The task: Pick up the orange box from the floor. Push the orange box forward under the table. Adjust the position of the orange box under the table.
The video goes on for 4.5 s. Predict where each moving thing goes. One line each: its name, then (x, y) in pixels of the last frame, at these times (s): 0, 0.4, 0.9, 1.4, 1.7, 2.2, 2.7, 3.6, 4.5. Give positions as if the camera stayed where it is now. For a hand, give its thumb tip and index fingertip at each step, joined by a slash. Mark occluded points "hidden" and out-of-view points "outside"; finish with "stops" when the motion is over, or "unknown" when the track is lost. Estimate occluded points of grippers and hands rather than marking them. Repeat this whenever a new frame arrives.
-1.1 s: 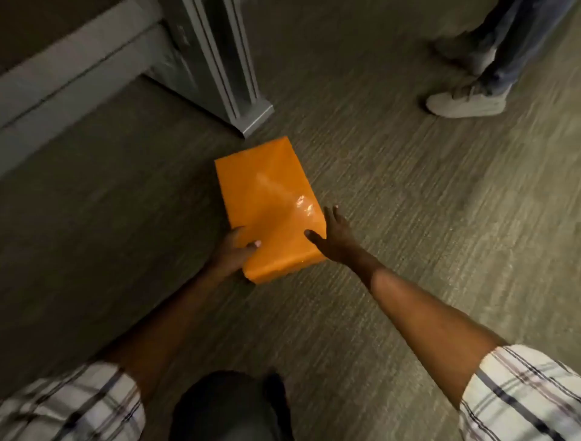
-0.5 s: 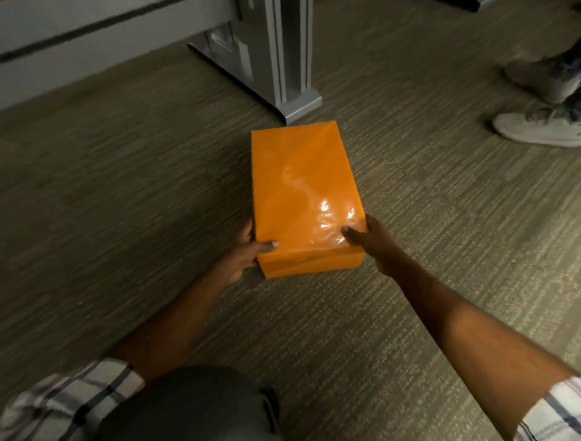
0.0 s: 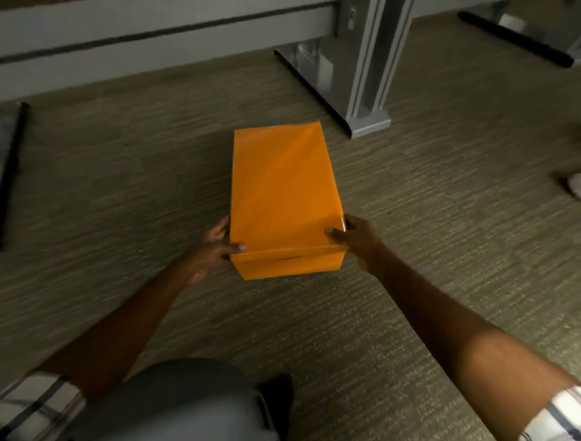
orange box: (285, 197) (168, 212) (145, 245) (145, 242) (145, 244) (120, 243) (90, 242) outside outside
left hand: (239, 250)/(227, 218) (128, 289)/(114, 250) (108, 316)/(96, 286) (104, 312)/(84, 284) (106, 312)/(87, 287) unknown
right hand: (320, 230)/(324, 218) (225, 244)/(226, 229) (203, 260)/(205, 249) (203, 262)/(206, 252) (203, 261)/(205, 254) unknown

